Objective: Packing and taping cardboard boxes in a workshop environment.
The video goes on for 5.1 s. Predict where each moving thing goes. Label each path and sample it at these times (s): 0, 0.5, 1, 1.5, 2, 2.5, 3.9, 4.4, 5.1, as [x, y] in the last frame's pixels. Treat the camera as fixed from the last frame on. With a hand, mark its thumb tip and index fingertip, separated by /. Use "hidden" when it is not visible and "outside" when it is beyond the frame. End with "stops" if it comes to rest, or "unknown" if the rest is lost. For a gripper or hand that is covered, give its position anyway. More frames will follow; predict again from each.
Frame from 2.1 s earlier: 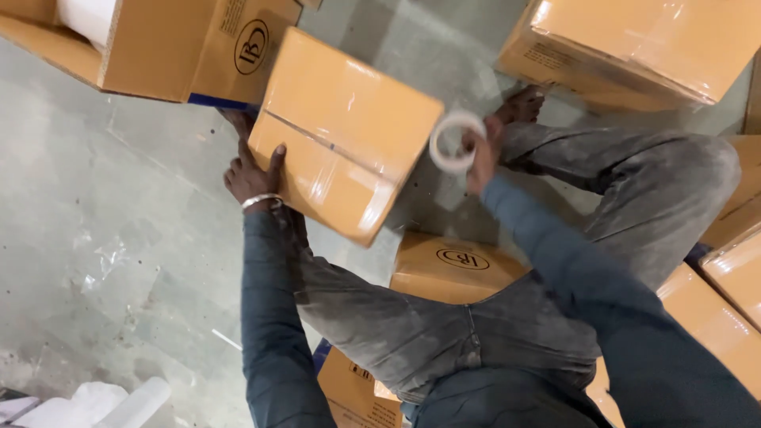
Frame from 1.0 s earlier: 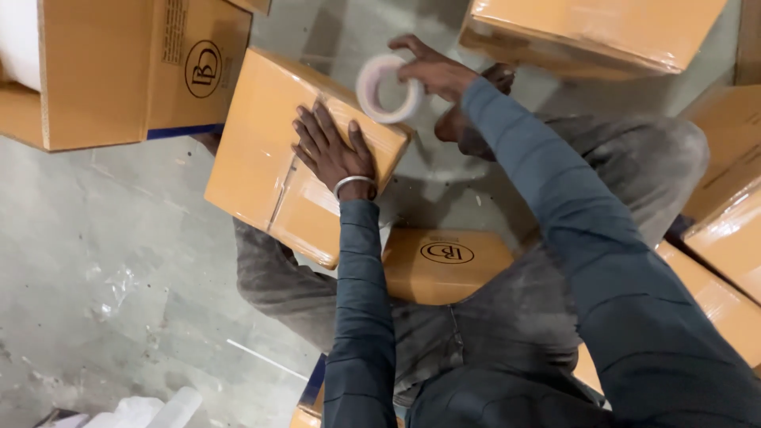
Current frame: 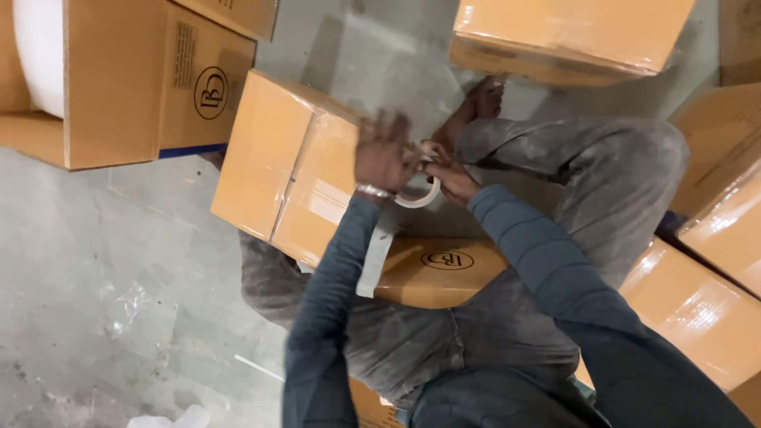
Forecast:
brown cardboard box: [302, 169] [331, 179] [294, 183] [287, 147] [265, 153] [281, 149] [297, 156] [307, 158] [289, 154]
roll of clear packing tape: [415, 182] [418, 186] [410, 186] [397, 95] [277, 41] [359, 78] [405, 183] stops
left hand: [412, 146]/[388, 113] [314, 84]/[281, 82] [379, 171]/[370, 147] [238, 184]/[201, 187] [322, 161]/[283, 145] [320, 103]/[294, 82] [352, 129]/[325, 100] [281, 59]/[266, 63] [320, 161]/[300, 140]
right hand: [421, 162]/[421, 140] [422, 170]/[428, 140] [413, 169]/[422, 147] [398, 77]/[416, 70] [285, 56]/[287, 9] [368, 69]/[358, 41] [406, 169]/[410, 145] [403, 173]/[406, 144] [402, 173]/[415, 149]

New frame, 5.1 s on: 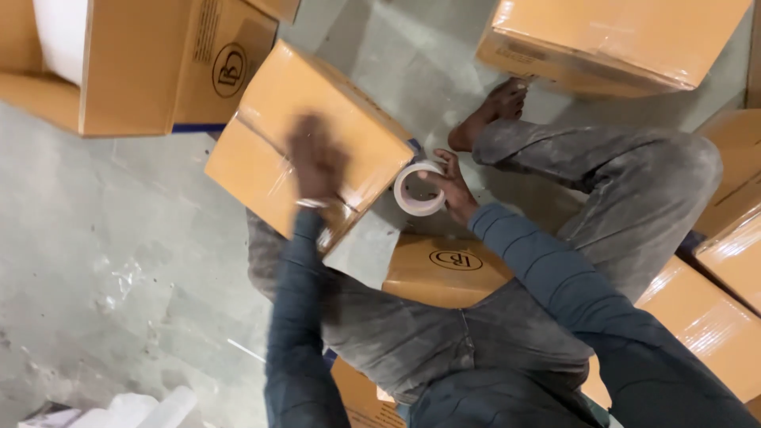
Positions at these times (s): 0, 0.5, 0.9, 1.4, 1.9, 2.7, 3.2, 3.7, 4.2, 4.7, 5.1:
brown cardboard box: [312, 145] [303, 131] [295, 134] [299, 134] [301, 135] [305, 142] [307, 145] [309, 128] [295, 124] stops
roll of clear packing tape: [421, 188] [409, 86] [318, 26] [353, 66] [415, 163] [392, 196] [389, 200] [383, 192] [380, 187] [382, 194] [382, 194]
left hand: [340, 156]/[322, 133] [252, 172]/[207, 173] [315, 163]/[269, 144] [324, 79]/[300, 54] [319, 75]/[298, 52] [310, 50]/[289, 36] [353, 117]/[354, 113] [406, 159]/[392, 161] [404, 152]/[400, 143] [400, 155]/[398, 147] [401, 160]/[398, 147]
right hand: [422, 176]/[436, 153] [412, 88]/[438, 60] [326, 38]/outside [360, 63]/[361, 28] [426, 160]/[425, 134] [399, 191]/[402, 160] [396, 191]/[409, 160] [391, 180]/[399, 151] [402, 162]/[392, 156] [390, 189]/[381, 169] [387, 165]/[376, 166]

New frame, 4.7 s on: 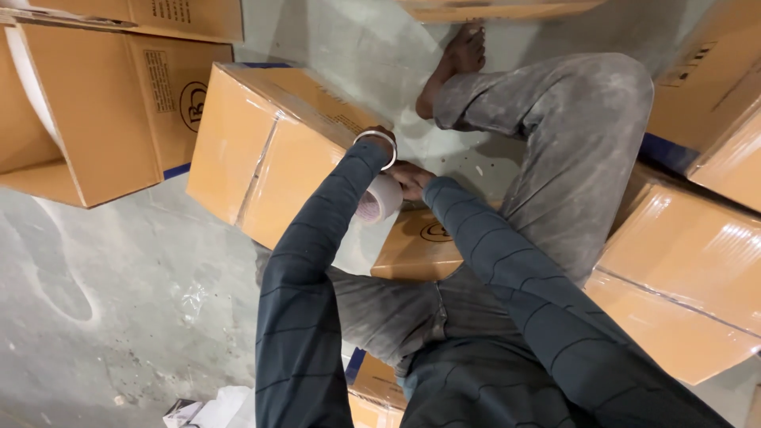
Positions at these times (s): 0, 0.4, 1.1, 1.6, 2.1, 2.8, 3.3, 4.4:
brown cardboard box: [278, 152] [275, 157] [257, 158] [266, 154] [264, 158] [267, 156] [246, 177] [261, 294]
roll of clear packing tape: [377, 199] [376, 199] [395, 148] [421, 45] [375, 60] [367, 66] [374, 70] [356, 88]
left hand: [385, 155]/[383, 147] [385, 161]/[381, 148] [356, 142]/[358, 122] [380, 232]/[378, 215] [330, 198]/[290, 175] [321, 180]/[297, 149] [255, 95]/[230, 65] [273, 225]/[252, 211]
right hand: [383, 192]/[370, 174] [372, 170]/[364, 172] [393, 120]/[395, 120] [429, 5]/[427, 11] [370, 16]/[375, 24] [357, 26]/[361, 32] [366, 33]/[366, 36] [342, 50]/[349, 53]

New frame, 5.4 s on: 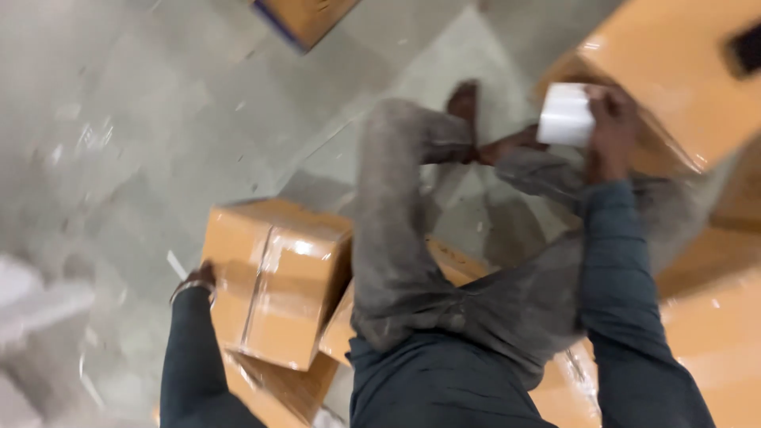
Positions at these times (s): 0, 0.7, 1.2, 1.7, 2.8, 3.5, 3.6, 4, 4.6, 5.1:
roll of clear packing tape: [567, 115] [605, 83] [613, 84] [624, 94] [671, 68] [653, 62] stops
brown cardboard box: hidden outside outside outside [408, 77] [416, 70] [417, 73] [419, 71] [415, 67] [416, 65]
white foam sheet: hidden hidden outside outside [414, 87] [419, 83] [421, 86] [422, 86] stops
left hand: [213, 261]/[210, 262] outside outside [471, 73]/[466, 69] [408, 183]/[399, 156] [415, 174]/[408, 163] [419, 173]/[410, 163] [420, 170]/[410, 162] [416, 167]/[407, 155] [416, 166]/[407, 153]
right hand: [593, 93]/[595, 92] [614, 82]/[610, 87] [615, 86]/[613, 88] [633, 81]/[630, 83] [623, 72]/[685, 28] [407, 131]/[399, 65] [412, 134]/[404, 69] [423, 131]/[413, 66] [398, 144]/[370, 85] [418, 139]/[382, 83]

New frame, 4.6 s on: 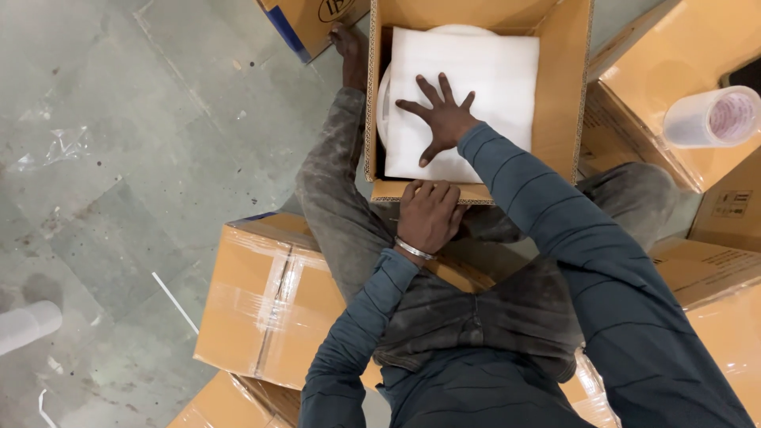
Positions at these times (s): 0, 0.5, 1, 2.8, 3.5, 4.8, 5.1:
brown cardboard box: [473, 100] [473, 97] [472, 88] [461, 102] [457, 99] [449, 108] [443, 114]
white foam sheet: [461, 107] [461, 107] [459, 97] [450, 81] hidden hidden hidden
left hand: [463, 204]/[454, 191] [461, 204]/[453, 189] [481, 160]/[450, 153] [457, 113]/[425, 75] [429, 108]/[421, 90] [443, 105]/[423, 72] [444, 110]/[428, 79]
right hand: [426, 169]/[399, 103] [446, 163]/[412, 101] [446, 142]/[407, 103] outside [439, 83]/[436, 56] [581, 111]/[585, 104] [480, 103]/[524, 66]

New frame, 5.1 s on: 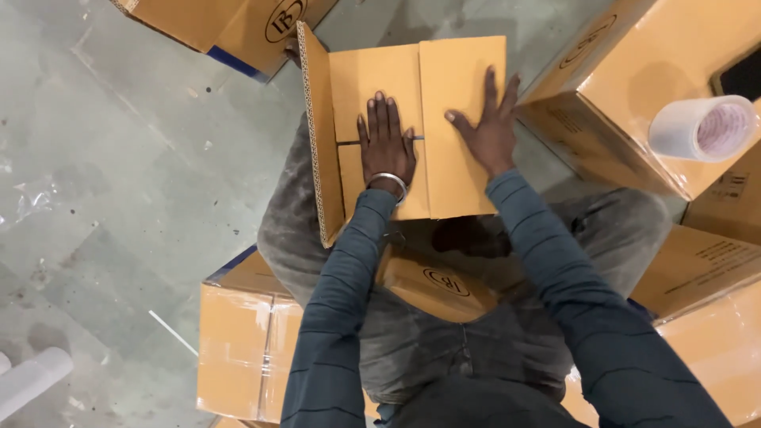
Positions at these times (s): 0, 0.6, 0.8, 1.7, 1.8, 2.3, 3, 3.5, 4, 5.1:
roll of clear packing tape: [702, 128] [702, 128] [702, 128] [702, 128] [702, 128] [702, 128] [702, 128] [588, 82] [345, 26] hidden
brown cardboard box: [410, 133] [405, 128] [404, 126] [421, 146] [418, 141] [416, 157] [417, 163] [409, 160] [392, 149] [403, 153]
left hand: [411, 128]/[388, 98] [299, 98]/[313, 90] [378, 98]/[334, 82] [453, 158]/[410, 117] [449, 154]/[407, 111] [447, 186]/[427, 131] [438, 184]/[420, 140] [434, 184]/[411, 139] [423, 186]/[402, 140] [427, 177]/[407, 138]
right hand: [450, 112]/[491, 68] [438, 111]/[493, 54] [436, 111]/[493, 56] [451, 171]/[510, 177] [456, 174]/[518, 174] [456, 207]/[514, 184] [538, 197]/[590, 172] [580, 115]/[594, 100] [329, 22]/outside unknown

